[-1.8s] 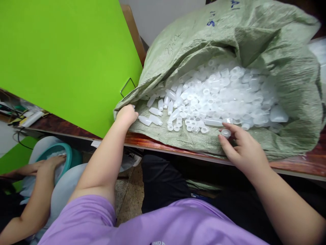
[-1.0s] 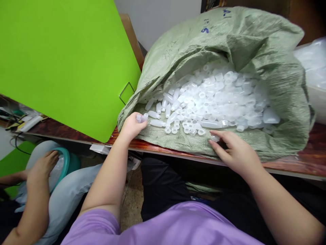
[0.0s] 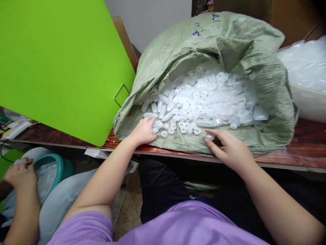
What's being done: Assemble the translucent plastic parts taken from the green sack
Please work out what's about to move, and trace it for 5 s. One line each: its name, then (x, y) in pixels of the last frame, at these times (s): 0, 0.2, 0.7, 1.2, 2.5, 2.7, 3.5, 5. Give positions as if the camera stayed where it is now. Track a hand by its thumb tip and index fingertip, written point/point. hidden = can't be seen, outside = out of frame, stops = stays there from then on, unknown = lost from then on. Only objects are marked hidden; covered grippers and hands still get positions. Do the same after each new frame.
bunch of small translucent bottles: (156, 127) (155, 127) (154, 127) (147, 125) (194, 172) (195, 173) (195, 173) (197, 190)
translucent plastic cap: (210, 136) (210, 136) (213, 141) (206, 153) (207, 186) (206, 186) (201, 186) hidden
left hand: (155, 134)/(156, 119) (154, 134)/(153, 121) (153, 133)/(153, 122) (148, 130)/(146, 121) (200, 181)/(196, 179) (200, 180)/(196, 178) (197, 180)/(194, 178) (198, 198)/(197, 193)
right hand: (207, 141)/(206, 133) (207, 142)/(206, 132) (209, 146)/(208, 137) (206, 159)/(202, 148) (209, 193)/(204, 182) (209, 187)/(207, 187) (197, 189)/(201, 197) (219, 191)/(207, 188)

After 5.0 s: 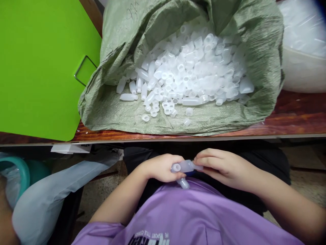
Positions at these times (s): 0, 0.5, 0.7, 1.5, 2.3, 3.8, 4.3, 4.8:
bunch of small translucent bottles: (182, 171) (183, 168) (182, 162) (179, 166) (180, 147) (180, 168) (184, 169) (189, 167)
translucent plastic cap: (198, 165) (197, 163) (194, 157) (190, 161) hidden hidden hidden hidden
translucent plastic cap: (187, 122) (187, 122) (187, 122) (187, 122) (187, 122) (196, 162) (196, 166) (198, 164)
left hand: (184, 177)/(182, 173) (183, 174)/(183, 170) (180, 166)/(181, 164) (179, 169)/(178, 166) (183, 148)/(182, 143) (184, 161)/(189, 176) (187, 164)/(191, 180) (191, 165)/(189, 175)
right hand: (204, 170)/(192, 168) (195, 160)/(203, 169) (195, 165)/(191, 155) (191, 162)/(187, 158) (196, 151)/(194, 151) (202, 168)/(191, 166) (194, 164)/(195, 170) (201, 169)/(195, 163)

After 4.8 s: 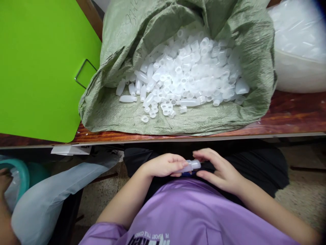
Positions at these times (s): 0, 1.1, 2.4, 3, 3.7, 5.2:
bunch of small translucent bottles: hidden hidden hidden hidden (121, 89) (171, 169)
translucent plastic cap: (183, 110) (183, 110) (183, 119) (182, 119) (182, 120) (183, 165)
left hand: (189, 165)/(188, 174) (185, 150)/(184, 148) (118, 105)/(110, 80) (115, 88)/(110, 84) (122, 98)/(122, 95) (174, 172)/(174, 163)
right hand: (199, 168)/(193, 163) (202, 152)/(197, 149) (183, 122)/(184, 117) (183, 122)/(184, 118) (183, 123)/(184, 119) (193, 170)/(181, 166)

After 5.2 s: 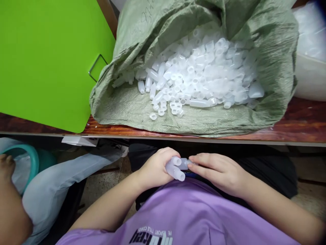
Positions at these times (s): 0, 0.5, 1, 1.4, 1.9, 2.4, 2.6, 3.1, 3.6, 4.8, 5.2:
bunch of small translucent bottles: (176, 167) (186, 166) (184, 165) (186, 165) (188, 152) (182, 155) (182, 155) (185, 157) (186, 157) (185, 148) (186, 151)
translucent plastic cap: (190, 164) (197, 163) (194, 162) (192, 162) hidden hidden hidden hidden hidden hidden hidden
translucent plastic cap: (180, 112) (180, 112) (180, 112) (180, 112) (180, 112) (194, 131) (202, 159) (199, 166) (200, 161) hidden hidden
left hand: (179, 170)/(179, 161) (183, 166)/(186, 161) (181, 165)/(183, 161) (181, 165)/(184, 162) (182, 157)/(187, 147) (190, 164)/(185, 155) (192, 168)/(191, 159) (193, 172)/(192, 165) (195, 169)/(192, 160) (181, 149)/(187, 144) (194, 160)/(186, 153)
right hand: (199, 170)/(187, 165) (199, 165)/(194, 161) (196, 166)/(191, 159) (191, 156)/(188, 159) (199, 127)/(192, 125) (194, 136)/(191, 130) (208, 163)/(199, 158) (200, 169)/(197, 167) (201, 164)/(197, 161) (218, 121)/(216, 117) (212, 111)/(212, 100)

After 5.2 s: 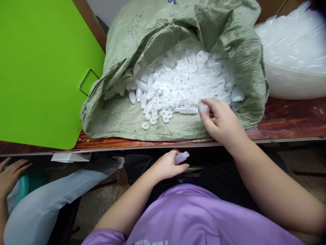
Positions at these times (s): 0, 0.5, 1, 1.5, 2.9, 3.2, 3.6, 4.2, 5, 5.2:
bunch of small translucent bottles: (181, 158) (185, 172) (181, 177) (179, 182) (186, 174) (184, 151) hidden hidden hidden hidden
translucent plastic cap: (203, 108) (196, 170) hidden hidden (193, 173) hidden hidden hidden hidden hidden
translucent plastic cap: hidden hidden hidden hidden hidden hidden (185, 130) (176, 120) (178, 124) (179, 125)
left hand: (189, 167)/(181, 160) (185, 187)/(187, 182) (176, 191)/(175, 184) (171, 194)/(169, 185) (183, 185)/(184, 182) (184, 170)/(181, 156) (181, 171)/(187, 164) (132, 96)/(142, 88) (132, 105)/(137, 104) (138, 103)/(145, 101)
right hand: (200, 117)/(199, 107) (201, 179)/(190, 173) (197, 186)/(184, 182) (196, 193)/(184, 192) (191, 178)/(188, 173) (193, 163)/(192, 152) (184, 133)/(178, 130) (174, 123)/(176, 124) (176, 128)/(178, 129) (177, 128)/(178, 129)

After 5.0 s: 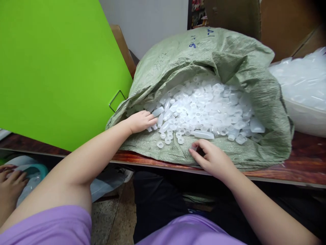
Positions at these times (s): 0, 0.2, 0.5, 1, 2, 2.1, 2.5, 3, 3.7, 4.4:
bunch of small translucent bottles: hidden hidden (159, 124) (162, 154) (196, 199) (196, 197) (195, 197) (201, 189) (196, 180) (198, 192)
translucent plastic cap: (194, 148) (195, 149) (197, 146) (193, 157) (210, 202) (210, 200) (207, 197) (206, 186) hidden hidden
translucent plastic cap: (241, 140) (241, 140) (241, 140) (241, 140) (241, 140) (241, 140) (241, 140) (241, 140) (244, 139) (216, 200)
left hand: (150, 123)/(154, 122) (155, 121)/(162, 120) (154, 128)/(160, 124) (164, 155)/(165, 147) (198, 211)/(197, 198) (200, 211)/(198, 199) (198, 206)/(197, 196) (193, 189)/(196, 184) (198, 185)/(200, 178) (208, 208)/(204, 195)
right hand: (192, 152)/(193, 152) (192, 152)/(194, 153) (194, 150)/(196, 145) (192, 163)/(185, 146) (211, 202)/(207, 203) (210, 205)/(206, 200) (209, 201)/(204, 196) (208, 186)/(207, 185) (239, 142)/(245, 135) (218, 205)/(210, 196)

